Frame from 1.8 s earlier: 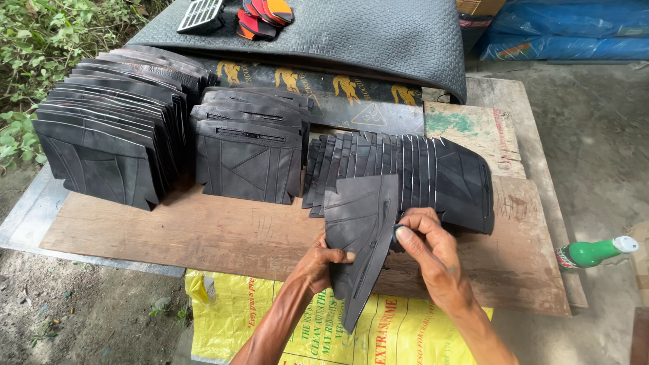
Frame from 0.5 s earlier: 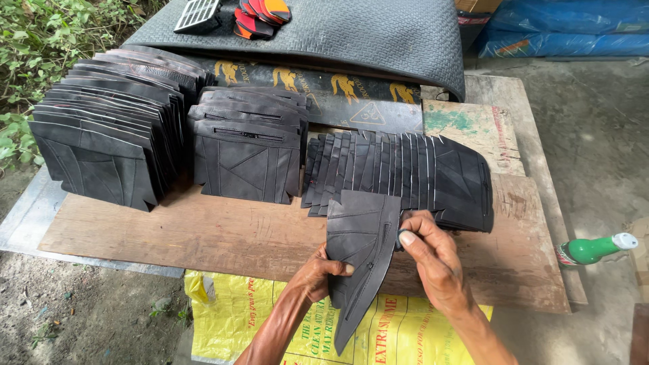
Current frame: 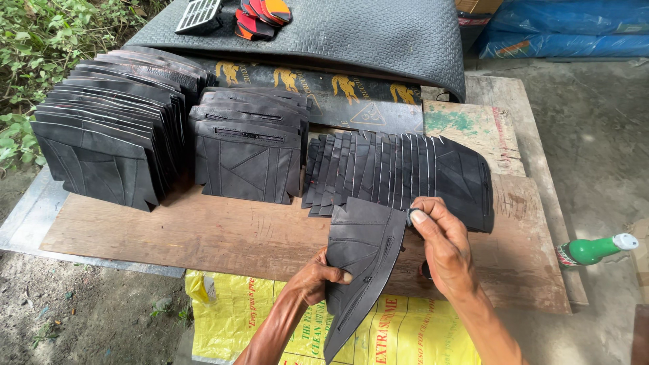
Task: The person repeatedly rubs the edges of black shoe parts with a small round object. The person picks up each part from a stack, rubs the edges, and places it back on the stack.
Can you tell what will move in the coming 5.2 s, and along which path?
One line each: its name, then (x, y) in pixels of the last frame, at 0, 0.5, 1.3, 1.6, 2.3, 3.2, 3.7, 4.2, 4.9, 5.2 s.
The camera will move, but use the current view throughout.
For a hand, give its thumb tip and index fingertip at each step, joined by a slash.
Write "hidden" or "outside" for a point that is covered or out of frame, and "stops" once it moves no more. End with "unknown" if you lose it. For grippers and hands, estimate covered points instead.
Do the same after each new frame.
black zippered leather panel: (360, 266) (358, 258) (359, 234) (353, 220) (441, 171) (460, 181) (463, 188) stops
black zippered leather panel: (246, 162) (246, 162) (246, 162) (246, 162) (246, 162) (246, 162) (246, 162) (246, 162) (247, 172) (248, 178)
small round black applicator: (412, 214) (402, 229) (391, 245) (386, 255) (429, 278) (438, 264) (427, 261) (422, 270) stops
left hand: (346, 280)/(357, 251) (346, 272)/(358, 246) (355, 255)/(358, 231) (352, 242)/(355, 227) (419, 182)/(414, 158) (457, 179)/(438, 172) (271, 168)/(261, 153) (239, 185)/(188, 167) (237, 193)/(211, 186) (250, 204)/(232, 191)
right hand: (418, 216)/(412, 215) (409, 233)/(403, 232) (396, 246)/(388, 243) (391, 258)/(384, 255) (431, 280)/(427, 278) (443, 268)/(448, 261) (433, 267)/(431, 261) (424, 277)/(427, 267) (428, 271)/(431, 263) (428, 269)/(430, 262)

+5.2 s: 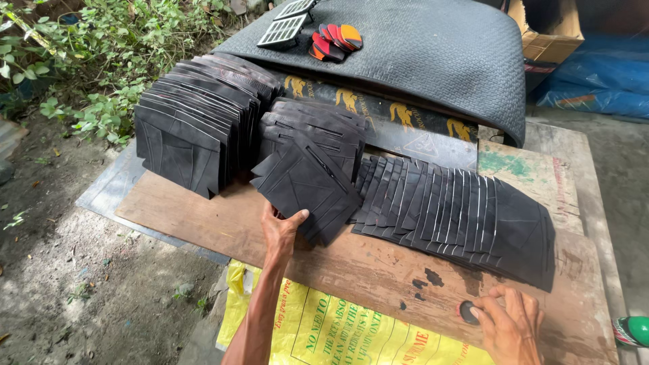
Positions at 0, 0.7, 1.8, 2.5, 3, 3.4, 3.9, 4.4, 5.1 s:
black zippered leather panel: (306, 189) (369, 223) (384, 223) (390, 237) (399, 260) (397, 263) (399, 269) (398, 273) (391, 289)
small round black applicator: (469, 309) (436, 278) (410, 304) (420, 270) (426, 264) (424, 267) (437, 261) (441, 255) (458, 240)
left hand: (303, 214)/(287, 199) (363, 244)/(361, 224) (377, 245)/(378, 222) (382, 259)/(385, 234) (390, 282)/(397, 255) (389, 286)/(396, 259) (389, 289)/(398, 264) (387, 292)/(397, 265) (376, 302)/(385, 278)
right hand: (473, 310)/(476, 304) (448, 282)/(438, 277) (419, 308)/(418, 304) (423, 273)/(418, 275) (431, 264)/(425, 265) (429, 270)/(424, 273) (441, 262)/(437, 263) (445, 257)/(442, 255) (462, 245)/(457, 239)

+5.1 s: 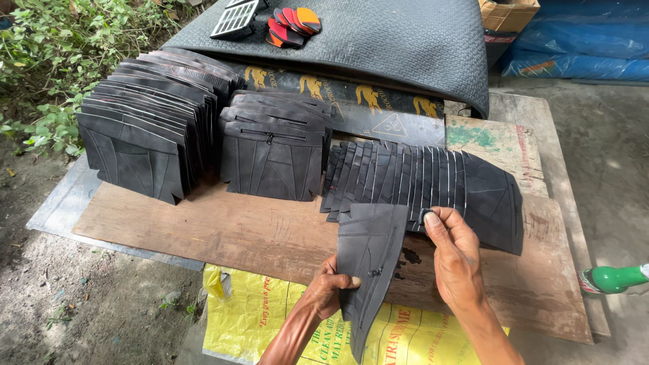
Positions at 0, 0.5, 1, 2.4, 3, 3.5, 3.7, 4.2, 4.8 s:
black zippered leather panel: (367, 270) (374, 271) (376, 271) (377, 222) (513, 183) (507, 204) stops
small round black applicator: (426, 215) (422, 216) (426, 214) (413, 287) (444, 291) (443, 297) (440, 297) (466, 278) (451, 279)
left hand: (354, 284)/(362, 259) (357, 284)/(365, 261) (357, 286)/(368, 261) (365, 243)/(364, 221) (491, 188)/(491, 168) (485, 202)/(476, 193) (488, 201)/(477, 189) (335, 173)/(327, 155) (257, 193)/(210, 171)
right hand: (430, 219)/(425, 214) (429, 219)/(423, 214) (432, 217)/(424, 213) (420, 286)/(412, 288) (447, 295)/(450, 296) (445, 299)/(450, 297) (442, 300)/(447, 298) (472, 280)/(475, 273) (457, 286)/(456, 280)

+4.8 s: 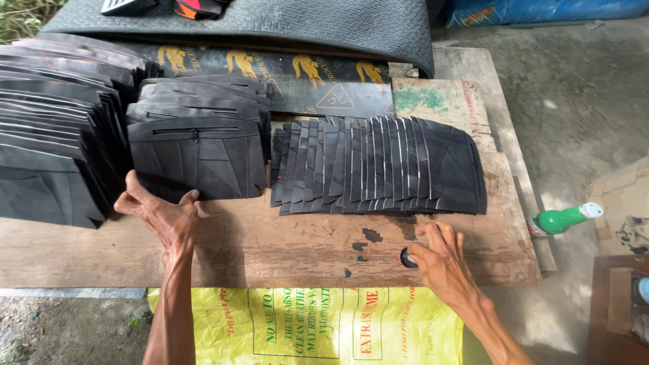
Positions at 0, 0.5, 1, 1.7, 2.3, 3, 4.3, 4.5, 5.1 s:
black zippered leather panel: (197, 159) (180, 211) (193, 228) (323, 205) (332, 209) (325, 206) (335, 219) (333, 217) (336, 228)
small round black applicator: (409, 254) (412, 258) (409, 259) (374, 256) (373, 265) (369, 276) (376, 237) (368, 253) (370, 244)
left hand: (193, 193)/(127, 177) (166, 222)/(156, 223) (201, 243)/(178, 235) (314, 226)/(310, 201) (324, 229)/(321, 206) (319, 229)/(317, 202) (326, 239)/(325, 213) (325, 238)/(324, 212) (325, 248)/(328, 219)
right hand: (415, 261)/(413, 255) (418, 262)/(418, 250) (417, 262)/(416, 254) (382, 258)/(373, 258) (377, 270)/(373, 270) (374, 278)/(372, 276) (378, 241)/(376, 243) (373, 254)/(373, 256) (373, 248)/(371, 250)

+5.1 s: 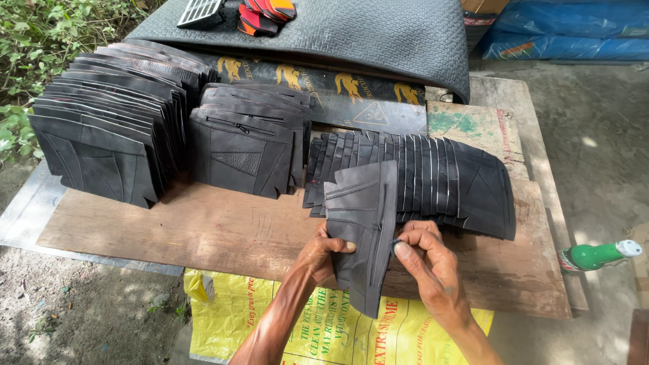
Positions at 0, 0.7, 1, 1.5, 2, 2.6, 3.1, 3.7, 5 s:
black zippered leather panel: (363, 231) (366, 248) (366, 256) (366, 266) (367, 263) (368, 264) (364, 249) (358, 227) (496, 193)
small round black applicator: (396, 245) (406, 231) (410, 225) (425, 212) (416, 223) (421, 215) (400, 242) (394, 259) hidden
left hand: (350, 249)/(355, 223) (351, 258)/(359, 235) (349, 265)/(359, 238) (348, 276)/(361, 244) (350, 271)/(362, 240) (349, 272)/(361, 241) (351, 260)/(359, 232) (350, 244)/(352, 223) (482, 184)/(467, 165)
right hand: (400, 250)/(397, 251) (409, 235)/(406, 237) (414, 229)/(409, 230) (430, 217)/(424, 214) (422, 228)/(416, 226) (427, 220)/(421, 216) (405, 245)/(398, 245) (401, 261)/(395, 262) (397, 290)/(398, 266)

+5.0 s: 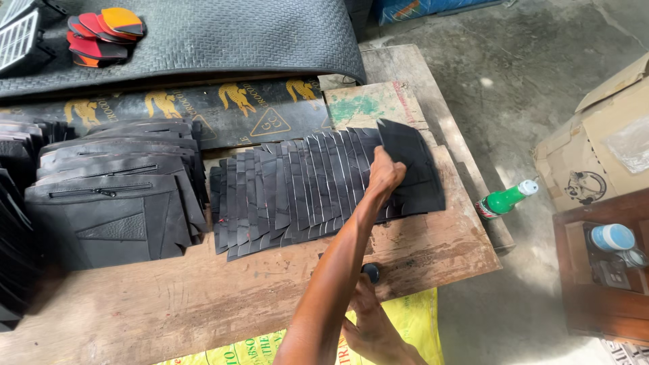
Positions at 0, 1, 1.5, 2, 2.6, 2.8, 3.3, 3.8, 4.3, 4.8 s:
black zippered leather panel with textured patch: (112, 220) (112, 220) (112, 220) (112, 220) (90, 226) (93, 245) (128, 284) (171, 277) (204, 261) (236, 253)
small round black applicator: hidden (322, 265) (322, 270) (314, 270) (320, 262) (318, 264) (302, 284) (293, 316) (299, 296) (282, 311)
left hand: (397, 164)/(379, 146) (160, 223)/(151, 204) (85, 254)/(53, 244) (112, 247)/(24, 247) (60, 272)/(43, 268) (56, 289)/(49, 291) (121, 306)/(103, 292) (166, 300)/(165, 286) (207, 291)/(201, 268) (238, 282)/(235, 262)
right hand: (332, 316)/(327, 290) (324, 264)/(322, 259) (324, 267)/(321, 262) (315, 275)/(316, 268) (320, 265)/(317, 260) (321, 264)/(320, 259) (307, 286)/(305, 279) (299, 320)/(296, 313) (303, 298)/(299, 293) (288, 310)/(280, 306)

